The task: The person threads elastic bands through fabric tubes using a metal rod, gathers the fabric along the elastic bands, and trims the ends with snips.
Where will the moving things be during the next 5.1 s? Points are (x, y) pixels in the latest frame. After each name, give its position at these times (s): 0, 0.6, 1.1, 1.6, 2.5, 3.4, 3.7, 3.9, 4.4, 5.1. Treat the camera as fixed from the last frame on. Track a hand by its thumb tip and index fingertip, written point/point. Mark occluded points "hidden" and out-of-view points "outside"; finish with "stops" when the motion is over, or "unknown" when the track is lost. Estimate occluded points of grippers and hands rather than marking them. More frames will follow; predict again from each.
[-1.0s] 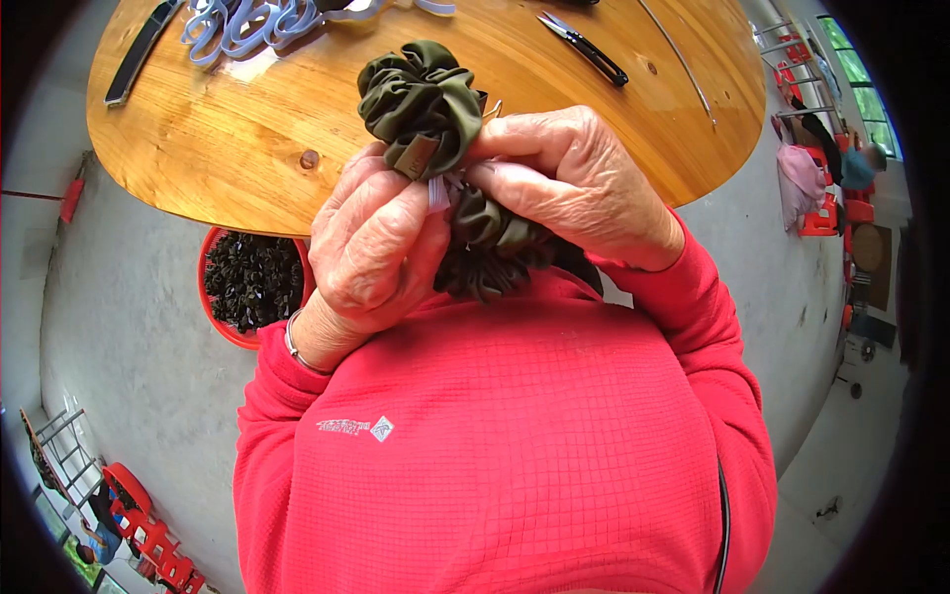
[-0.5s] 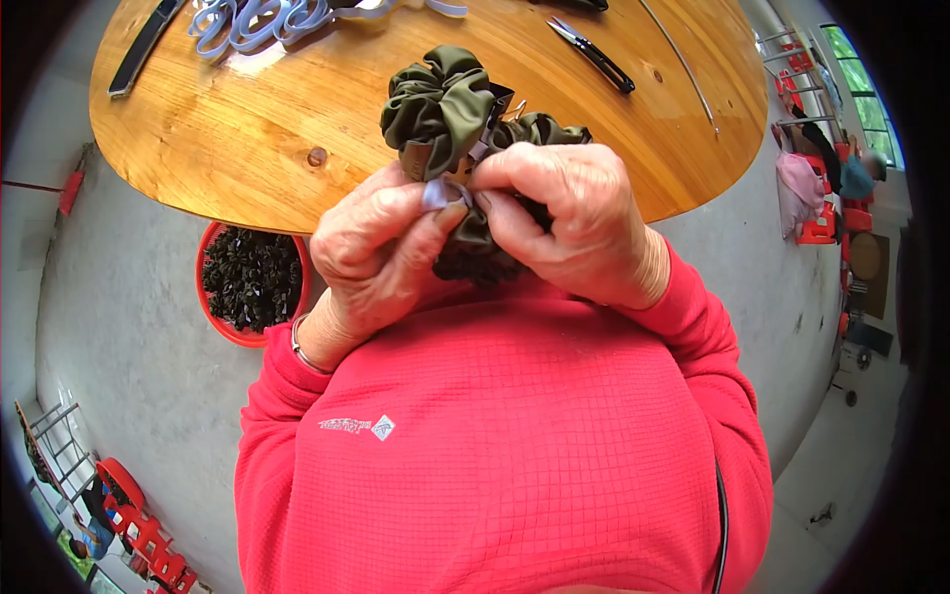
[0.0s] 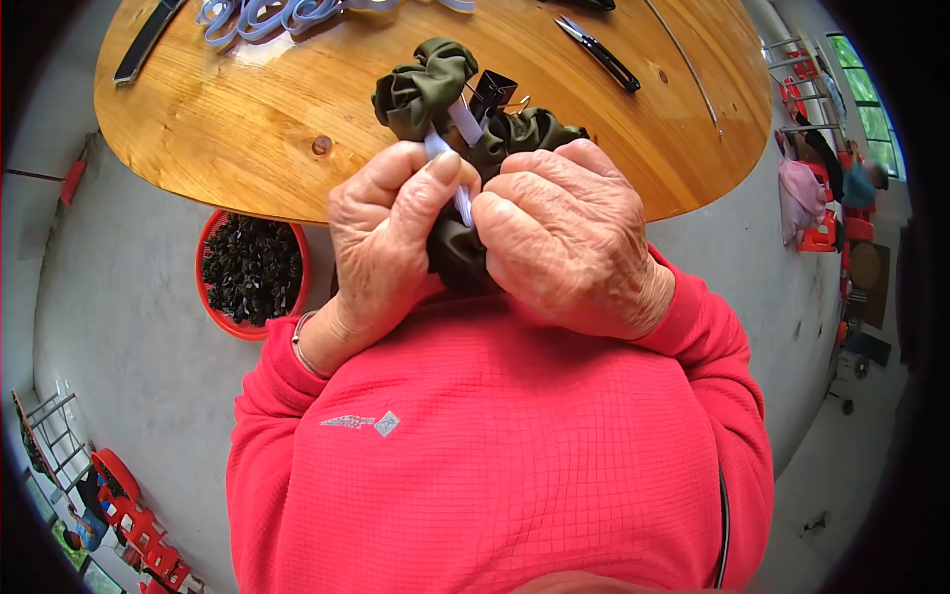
olive green scrunchie: (425, 89) (423, 108) (418, 84) (416, 88) hidden (318, 62) (318, 62) (318, 62) (396, 32) (394, 60)
olive green scrunchie: (527, 140) (527, 140) (527, 140) (527, 140) hidden (452, 124) (441, 120) (438, 79) (415, 181) (406, 224)
olive green scrunchie: (460, 255) (469, 267) (427, 260) (418, 265) (415, 264) (490, 229) (483, 230) (479, 208) (338, 250) (326, 260)
light blue elastic band: (451, 175) (464, 234) (434, 228) (430, 206) (458, 185) (379, 101) (381, 98) (377, 46) (390, 82) (384, 116)
black thread snips: (600, 53) (600, 53) (600, 53) (600, 53) (600, 53) (600, 53) (600, 53) (600, 53) (600, 53) (604, 75)
left hand: (449, 163)/(464, 183) (458, 183)/(441, 202) (405, 153)/(441, 166) (409, 168)/(448, 149) (448, 181)/(479, 182) (362, 144)/(386, 135) (388, 98)/(410, 117) (381, 47)/(394, 56) (386, 82)/(410, 97) (384, 124)/(406, 113)
right hand: (509, 225)/(494, 209) (528, 286)/(529, 282) (505, 300)/(510, 291) (494, 263)/(493, 258) (484, 171)/(432, 123) (434, 116)/(435, 118) (417, 116)/(430, 102) (411, 91)/(419, 59) (600, 78)/(611, 44) (624, 94)/(627, 73)

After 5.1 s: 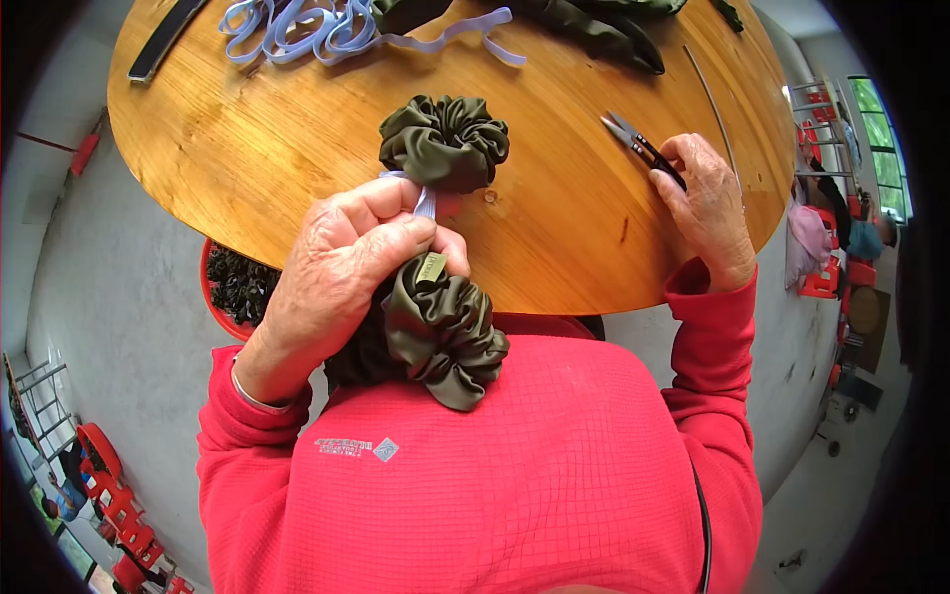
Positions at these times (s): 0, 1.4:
olive green scrunchie: (442, 327) (417, 340)
black thread snips: (644, 150) (494, 218)
left hand: (428, 219)/(448, 196) (446, 222)/(479, 208)
right hand: (661, 176)/(668, 154) (511, 246)/(480, 217)

